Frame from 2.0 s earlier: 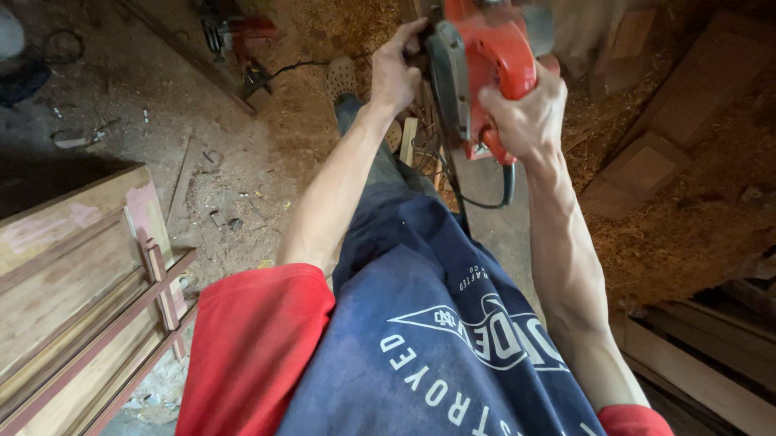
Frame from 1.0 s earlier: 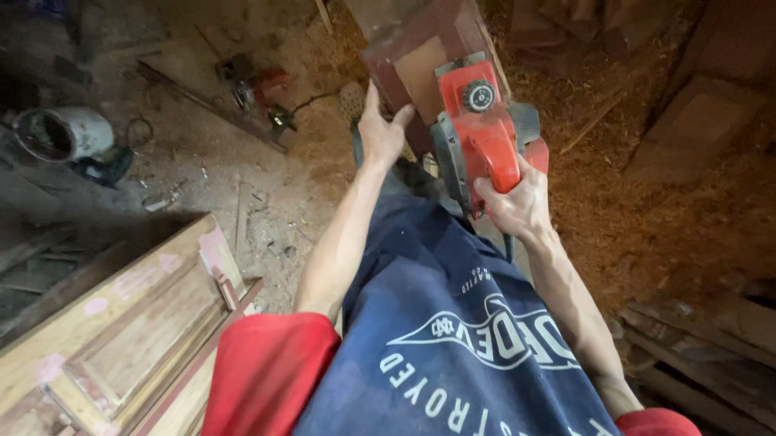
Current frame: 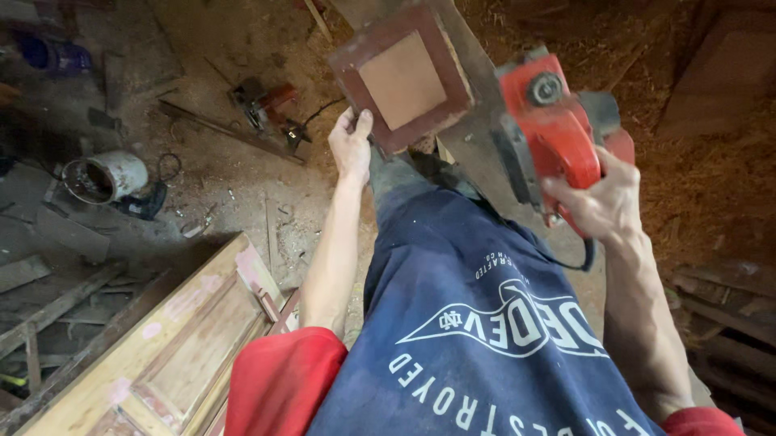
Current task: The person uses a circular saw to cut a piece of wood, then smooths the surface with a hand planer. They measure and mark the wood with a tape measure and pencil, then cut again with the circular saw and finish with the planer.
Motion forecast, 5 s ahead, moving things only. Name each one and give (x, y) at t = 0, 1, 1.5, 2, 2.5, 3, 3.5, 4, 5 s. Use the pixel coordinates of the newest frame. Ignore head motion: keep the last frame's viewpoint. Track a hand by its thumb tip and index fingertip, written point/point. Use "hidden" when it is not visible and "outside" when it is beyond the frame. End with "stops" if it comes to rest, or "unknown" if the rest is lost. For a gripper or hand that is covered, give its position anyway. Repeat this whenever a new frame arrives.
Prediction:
red electric hand planer: (558, 139) (519, 173) (524, 171) (499, 189) (488, 190) (444, 177) stops
square wooden panel with red-brown border: (403, 80) (410, 60) (380, 74) (361, 68) stops
black and yellow tape measure: (296, 133) (296, 133) (296, 133) (296, 133) (296, 133) (296, 133) (296, 133) (279, 161) (261, 190)
red and grey circular saw: (264, 104) (264, 104) (264, 104) (264, 104) (264, 104) (264, 104) (264, 104) (264, 104) (273, 120)
left hand: (366, 114)/(362, 104) (411, 89)/(395, 82) (350, 114)/(341, 110) (325, 116)/(317, 117) (314, 204)/(314, 201) (315, 206)/(313, 201) (305, 195)/(304, 193) (292, 191)/(294, 190) (287, 191)/(284, 193)
right hand: (550, 182)/(563, 154) (522, 205)/(521, 194) (523, 199)/(522, 180) (510, 214)/(519, 201) (507, 216)/(509, 194) (392, 185)/(398, 169) (284, 179)/(286, 174) (249, 177)/(254, 174) (282, 170)/(278, 165)

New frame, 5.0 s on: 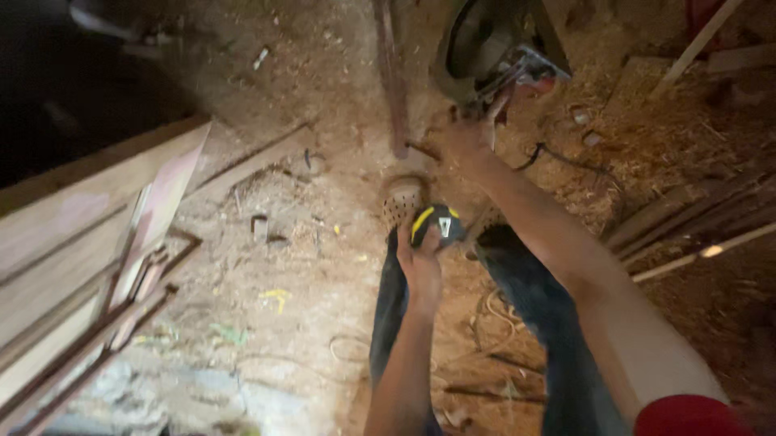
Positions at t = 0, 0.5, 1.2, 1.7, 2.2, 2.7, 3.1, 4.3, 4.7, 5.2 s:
black and yellow tape measure: (436, 226) (435, 187) outside outside outside (349, 65) (562, 309) outside outside outside
red and grey circular saw: (500, 51) (457, 4) outside stops
black marking pencil: hidden hidden outside outside outside outside (642, 293) outside outside outside
long red-brown wooden strip: (390, 75) (390, 75) outside outside outside stops
left hand: (436, 231)/(420, 213) (429, 185)/(422, 160) outside outside outside (323, 1)/(336, 15) (589, 269)/(534, 259) (772, 273)/outside outside outside
right hand: (439, 151)/(438, 131) (444, 42)/(449, 39) outside outside outside (377, 42)/(357, 54) (587, 334)/(580, 302) outside outside outside

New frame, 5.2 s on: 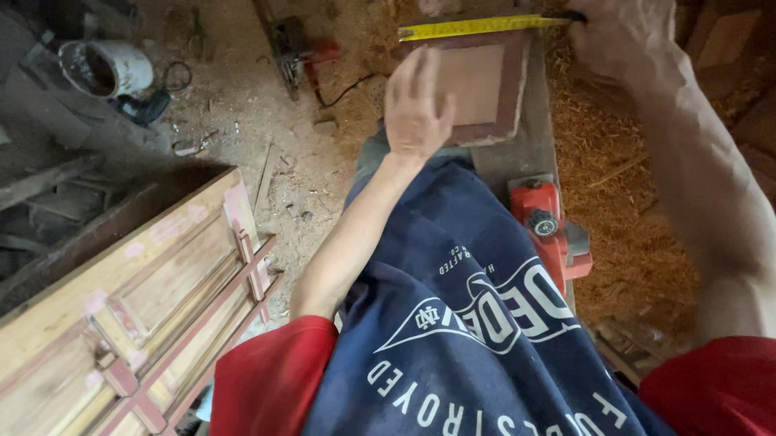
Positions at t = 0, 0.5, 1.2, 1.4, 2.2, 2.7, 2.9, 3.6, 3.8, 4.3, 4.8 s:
black and yellow tape measure: (582, 24) (581, 17) (576, 22) (579, 24) (581, 18) (579, 7) (578, 8) (577, 19) (591, 14) (653, 73) (646, 167)
black marking pencil: (563, 16) (567, 15) (621, 56) (589, 69) (589, 61) (589, 47) (588, 46) (593, 67) (584, 45) (711, 46) (643, 136)
left hand: (453, 98)/(432, 52) (518, 95)/(513, 34) (518, 97)/(519, 33) (518, 98)/(520, 33) (521, 92)/(522, 29) (516, 95)/(518, 28) (514, 93)/(518, 29) (517, 94)/(515, 28) (516, 90)/(516, 23) (496, 106)/(441, 53) (423, 88)/(411, 63)
right hand: (580, 25)/(574, 14) (593, 19)/outside (574, 35)/(582, 30) (560, 44)/(561, 37) (561, 33)/(563, 28) (555, 31)/(560, 28) (554, 32)/(559, 31) (581, 32)/(603, 6) (573, 21)/(584, 0) (690, 26)/(666, 29) (610, 139)/(611, 126)

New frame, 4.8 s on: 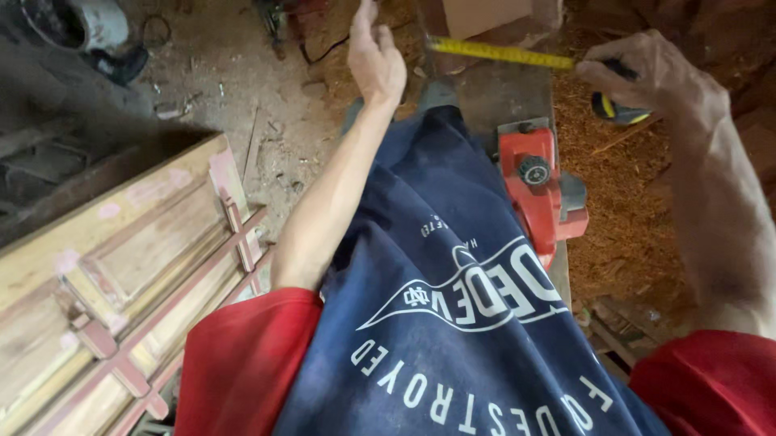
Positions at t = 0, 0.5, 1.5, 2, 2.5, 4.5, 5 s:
black and yellow tape measure: (621, 104) (645, 52) (616, 43) (612, 46) (591, 38) (533, 30) (535, 27)
black marking pencil: (618, 69) (630, 32) (602, 41) (600, 46) (577, 48) (550, 72) (550, 72)
left hand: (386, 24)/outside (468, 73)/(467, 17) (489, 26)/(471, 24) (512, 37)/outside (511, 37)/outside (495, 7)/outside unknown
right hand: (582, 73)/(586, 61) (598, 43)/(610, 34) (583, 38)/(604, 32) (582, 39)/(597, 30) (554, 32)/(563, 21) (533, 44)/(538, 35) (532, 44)/(537, 37)

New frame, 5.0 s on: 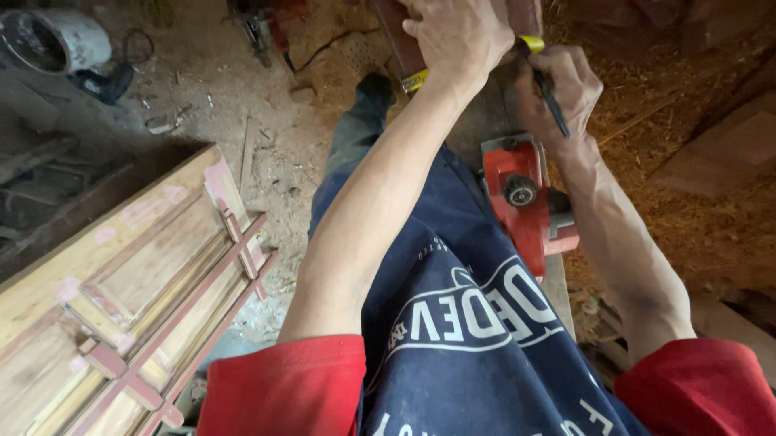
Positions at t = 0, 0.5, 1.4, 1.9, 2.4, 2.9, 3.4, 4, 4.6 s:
black and yellow tape measure: (533, 44) (535, 41) (646, 69) (456, 193) (299, 215) (348, 267) (275, 175) (203, 136) (203, 136)
black marking pencil: (549, 97) (605, 80) (691, 92) hidden hidden hidden hidden (215, 96) (262, 121)
long red-brown wooden strip: hidden hidden (235, 66) (235, 66) (235, 66) (235, 66) (235, 66) (222, 75) outside
right hand: (531, 65)/(537, 59) (578, 65)/(582, 35) (710, 29)/(684, 45) (456, 137)/(487, 92) (208, 142)/(216, 93) (258, 215)/(270, 186) (267, 192)/(265, 174) (200, 99)/(212, 89) (239, 107)/(248, 105)

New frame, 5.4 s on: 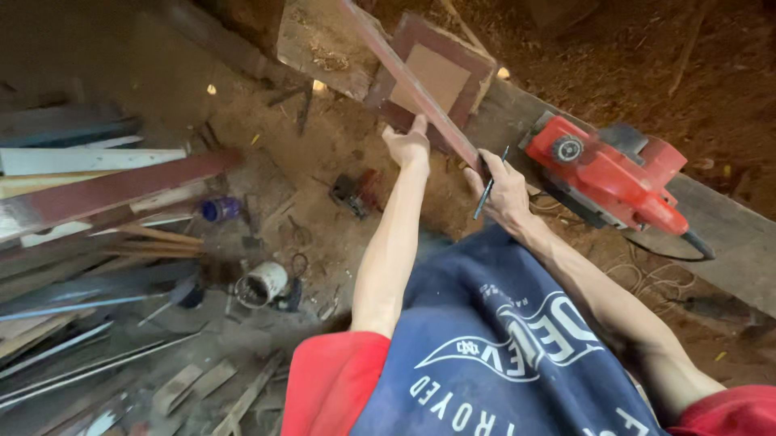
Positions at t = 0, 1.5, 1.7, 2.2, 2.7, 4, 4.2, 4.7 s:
square wooden panel with red-brown border: (430, 82) outside stops
black marking pencil: (490, 184) (502, 108) (498, 110) (499, 108) (497, 108) (484, 116) (487, 115) (486, 104)
long red-brown wooden strip: (410, 82) (402, 38) (393, 39) (395, 39) (392, 41) (380, 48) (384, 47) (391, 33)
left hand: (419, 112)/(396, 114) (448, 68)/(403, 32) (446, 69)/(400, 34) (446, 68)/(401, 33) (441, 67)/(395, 33) (432, 73)/(385, 39) (425, 72)/(388, 41) (409, 35)/(380, 8)
right hand: (468, 172)/(481, 149) (493, 106)/(498, 82) (489, 108)/(495, 85) (488, 106)/(495, 82) (485, 105)/(491, 82) (473, 110)/(477, 90) (476, 109)/(480, 89) (477, 96)/(482, 73)

